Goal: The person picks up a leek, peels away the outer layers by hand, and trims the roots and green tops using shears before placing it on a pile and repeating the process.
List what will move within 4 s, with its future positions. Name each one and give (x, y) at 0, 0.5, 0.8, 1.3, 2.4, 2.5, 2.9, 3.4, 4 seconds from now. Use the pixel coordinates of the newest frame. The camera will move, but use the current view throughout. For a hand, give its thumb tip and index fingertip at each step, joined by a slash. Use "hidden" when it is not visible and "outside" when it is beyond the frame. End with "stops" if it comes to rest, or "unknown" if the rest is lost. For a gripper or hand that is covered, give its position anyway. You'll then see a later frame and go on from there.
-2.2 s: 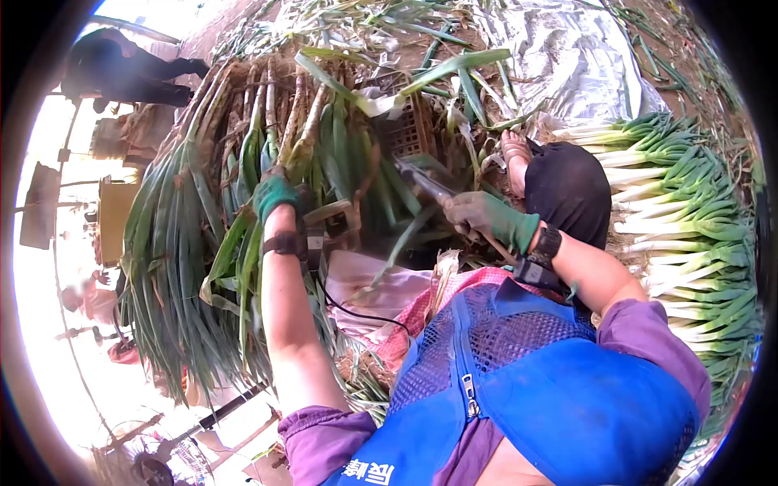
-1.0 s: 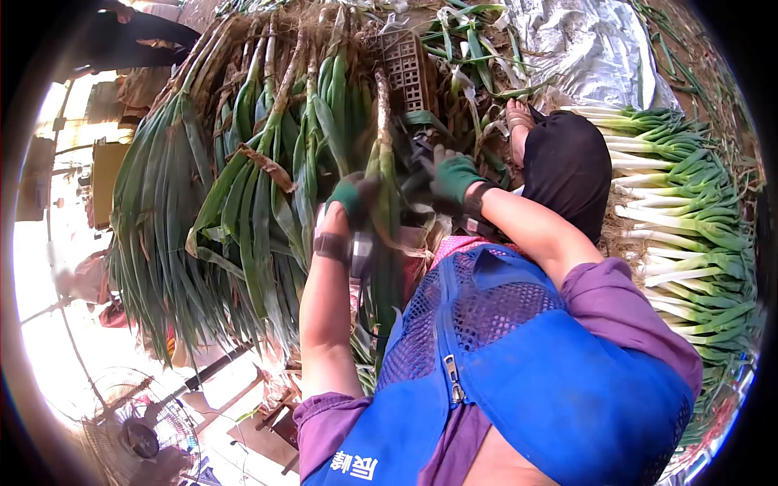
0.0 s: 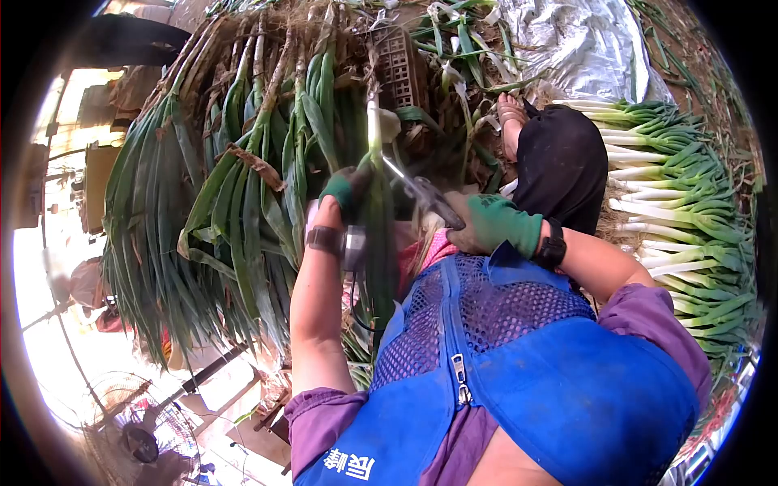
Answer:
metal trimming tool with hose: (428, 194) (431, 197) (409, 135) (417, 126) (449, 154) (446, 145) (429, 130) (413, 147) (413, 126)
long thick leek: (376, 158) (378, 161) (381, 164) (383, 169) (394, 167) (394, 165) (383, 175) (371, 174) (382, 188)
left hand: (369, 164)/(369, 178) (370, 160)/(369, 178) (391, 175)/(377, 183) (366, 199)/(381, 183) (411, 186)/(391, 168) (410, 177)/(395, 173) (384, 179)/(402, 181) (363, 179)/(388, 175) (387, 193)/(401, 197)
right hand: (452, 233)/(456, 211) (457, 237)/(454, 210) (413, 165)/(423, 152) (422, 164)/(432, 154) (453, 194)/(462, 183) (447, 180)/(454, 172) (424, 168)/(436, 158) (417, 187)/(428, 175) (407, 156)/(421, 146)

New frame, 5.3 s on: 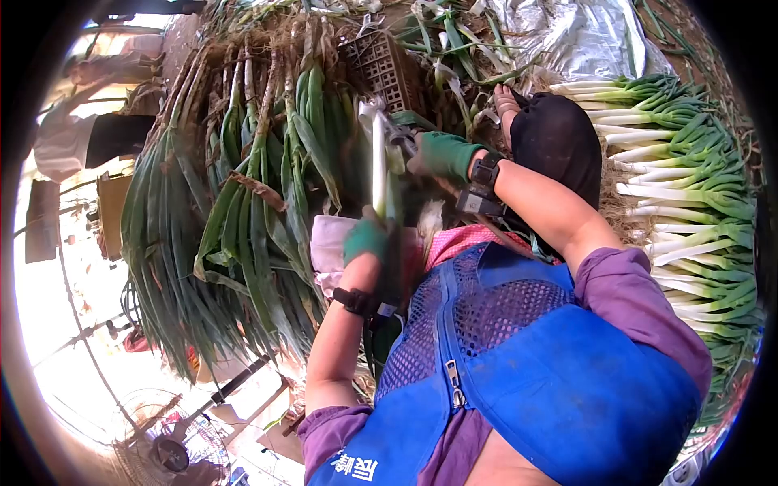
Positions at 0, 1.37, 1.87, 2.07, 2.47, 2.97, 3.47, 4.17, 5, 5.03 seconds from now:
metal trimming tool with hose: (399, 136) (418, 168) stops
long thick leek: (379, 209) (363, 257) (336, 275) (344, 305) (337, 298) (359, 270) (345, 276) (351, 284) (355, 268) (355, 268)
leek outer skin and leaf: hidden (388, 186) (446, 161) (458, 145) (380, 88) hidden hidden hidden hidden hidden
left hand: (388, 218)/(372, 220) (372, 273)/(379, 242) (331, 296)/(360, 265) (338, 335)/(365, 305) (345, 315)/(352, 280) (370, 282)/(348, 250) (357, 285)/(333, 257) (358, 298)/(340, 268) (356, 278)/(346, 249) (356, 278)/(347, 249)
right hand: (412, 165)/(420, 152) (391, 39)/(387, 46) (370, 97)/(364, 85) (438, 28)/(423, 20) (396, 37)/(380, 41) (371, 97)/(377, 56) (409, 47)/(402, 26) outside (400, 108)/(395, 93) (405, 110)/(403, 98)

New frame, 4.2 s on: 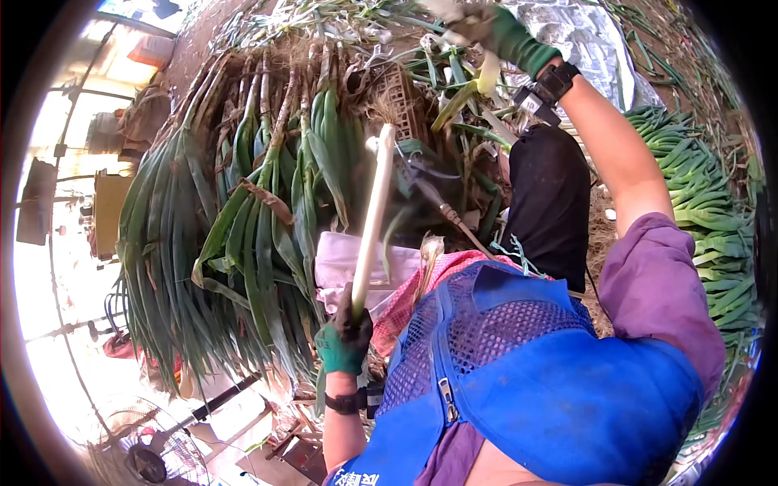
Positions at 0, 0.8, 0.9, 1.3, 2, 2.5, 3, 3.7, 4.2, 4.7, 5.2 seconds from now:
metal trimming tool with hose: (428, 191) (428, 191) (428, 191) (428, 191) (428, 191) (440, 186) (418, 187) (404, 156) (419, 168) (419, 181) (442, 225)
long thick leek: (359, 298) (364, 282) (364, 282) (343, 292) (410, 169) (722, 197) (675, 230) hidden hidden hidden hidden
leek with a dried brown leaf: (274, 152) (274, 152) (274, 152) (274, 152) (274, 152) (274, 152) (274, 152) (274, 152) (281, 165) (380, 188) (385, 187)
left hand: (364, 312)/(349, 281) (363, 292)/(357, 262) (363, 292)/(358, 262) (354, 302)/(335, 275) (401, 204)/(397, 153) (447, 197)/(446, 183) (438, 192)/(442, 200) (396, 177)/(395, 173) (290, 185)/(272, 177) (394, 210)/(368, 204) (384, 204)/(382, 203)
right hand: (446, 34)/(444, 30) (419, 131)/(413, 118) (422, 134)/(419, 123) (492, 96)/(494, 93) (462, 122)/(448, 104) (709, 196)/(712, 201) (655, 220)/(661, 232) (425, 195)/(426, 174) (436, 195)/(437, 157) (432, 212)/(440, 197) (476, 265)/(475, 244)

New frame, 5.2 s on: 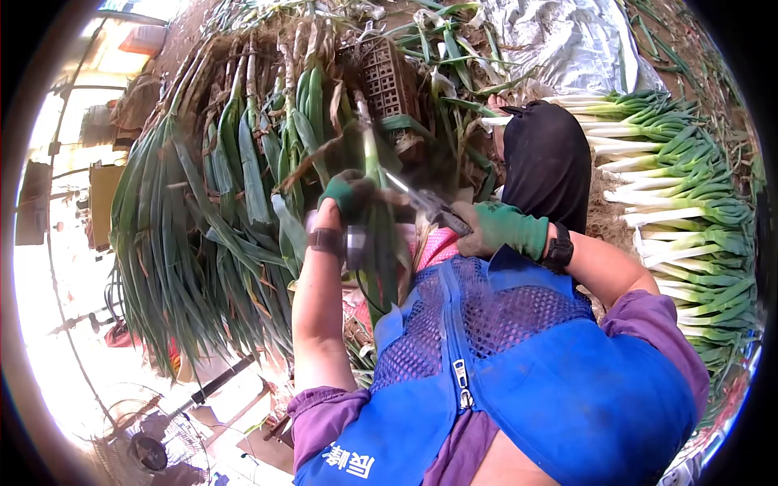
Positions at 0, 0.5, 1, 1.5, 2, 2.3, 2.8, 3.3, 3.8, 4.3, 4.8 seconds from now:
metal trimming tool with hose: (428, 203) (421, 206) (400, 164) (393, 151) (397, 151) (405, 159) (405, 158) (410, 150) (413, 148) (408, 187) (403, 205)
leek with a dried brown leaf: (372, 164) (373, 165) (377, 174) (376, 180) (382, 200) (374, 198) (383, 196) (380, 175) stops
slender leek: hidden hidden hidden hidden hidden (292, 106) (292, 106) (288, 113) (139, 168) (357, 158) (352, 159)
left hand: (371, 181)/(369, 180) (370, 179)/(366, 177) (373, 191)/(368, 191) (375, 196)/(367, 198) (373, 215)/(373, 213) (360, 208)/(370, 204) (365, 211)/(362, 206) (304, 129)/(295, 131) (151, 197)/(134, 180) (353, 180)/(351, 173) (351, 179)/(345, 171)
right hand: (463, 245)/(462, 223) (448, 245)/(449, 221) (414, 194)/(427, 184) (407, 182)/(417, 173) (410, 185)/(423, 175) (419, 184)/(428, 174) (419, 184)/(427, 173) (418, 170)/(432, 157) (421, 178)/(433, 163) (432, 222)/(440, 209) (432, 241)/(437, 225)

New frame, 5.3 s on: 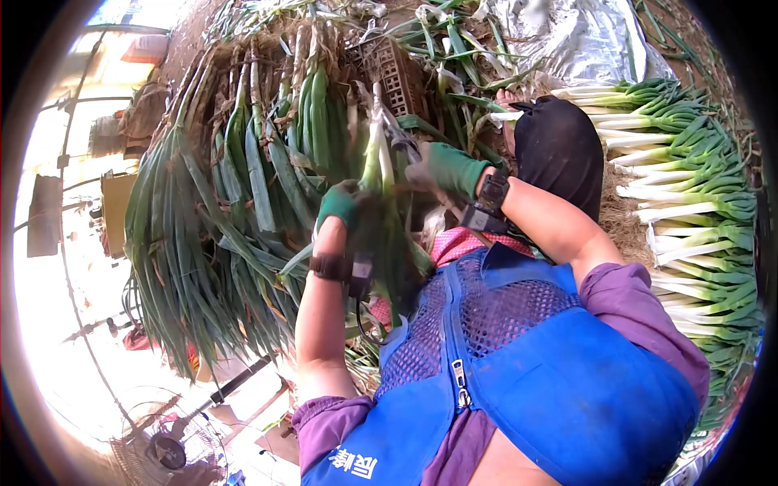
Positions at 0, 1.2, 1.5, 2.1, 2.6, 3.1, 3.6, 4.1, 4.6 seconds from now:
slender leek: (370, 168) (388, 185) (387, 185) (388, 188) (405, 195) stops
leek with broad green leaves: (320, 73) (320, 73) (320, 73) (320, 73) (320, 73) (319, 71) (337, 64) hidden (232, 129)
pale thin leek: hidden hidden hidden hidden hidden (308, 66) (327, 51) hidden hidden
left hand: (365, 192)/(358, 186) (387, 204)/(381, 205) (386, 203)/(382, 208) (391, 204)/(384, 210) (341, 160)/(330, 155) (326, 108)/(306, 106) (321, 119)/(314, 106) (62, 204)/(61, 193) (228, 216)/(228, 204)
right hand: (412, 180)/(424, 177) (424, 180)/(435, 170) (423, 173)/(433, 159) (423, 171)/(431, 156) (416, 178)/(427, 169) (412, 177)/(422, 161) (410, 161)/(423, 141) (417, 158)/(426, 139) (415, 183)/(426, 169)

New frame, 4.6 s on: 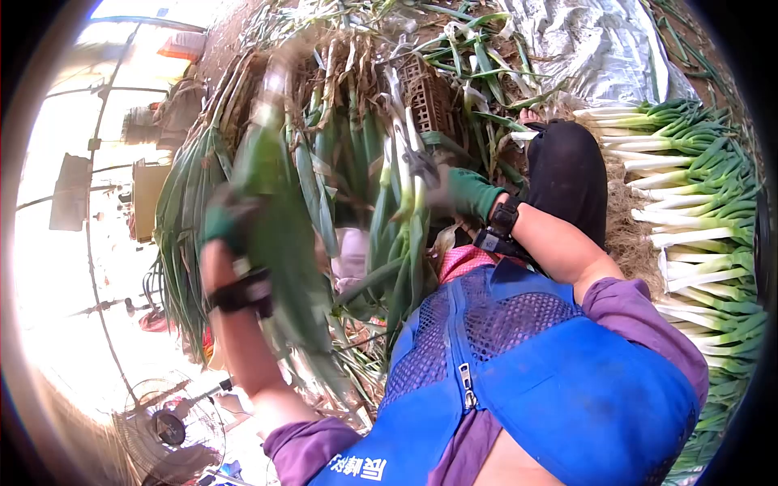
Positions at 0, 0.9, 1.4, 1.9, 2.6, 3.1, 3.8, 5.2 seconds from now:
metal trimming tool with hose: (421, 166) (426, 166) (429, 193) (428, 188) (421, 154) (414, 144) (413, 137) (419, 187)
leek with broad green leaves: (264, 136) (357, 154) (381, 141) (381, 145) (386, 161) (380, 173) (388, 179) (400, 191)
pale thin leek: hidden (323, 140) (323, 140) (323, 140) (323, 140) (323, 140) (323, 140) (361, 169)
left hand: (256, 213)/(257, 203) (365, 179)/(346, 169) (365, 161)/(367, 167) (371, 157)/(374, 166) (391, 175)/(384, 181) (383, 189)/(382, 189) (392, 196)/(385, 196) (381, 166)/(384, 176)
right hand: (430, 197)/(443, 184) (432, 199)/(447, 186) (445, 228)/(454, 215) (444, 225)/(454, 214) (430, 185)/(445, 184) (423, 170)/(434, 163) (420, 161)/(433, 162) (434, 226)/(445, 214)

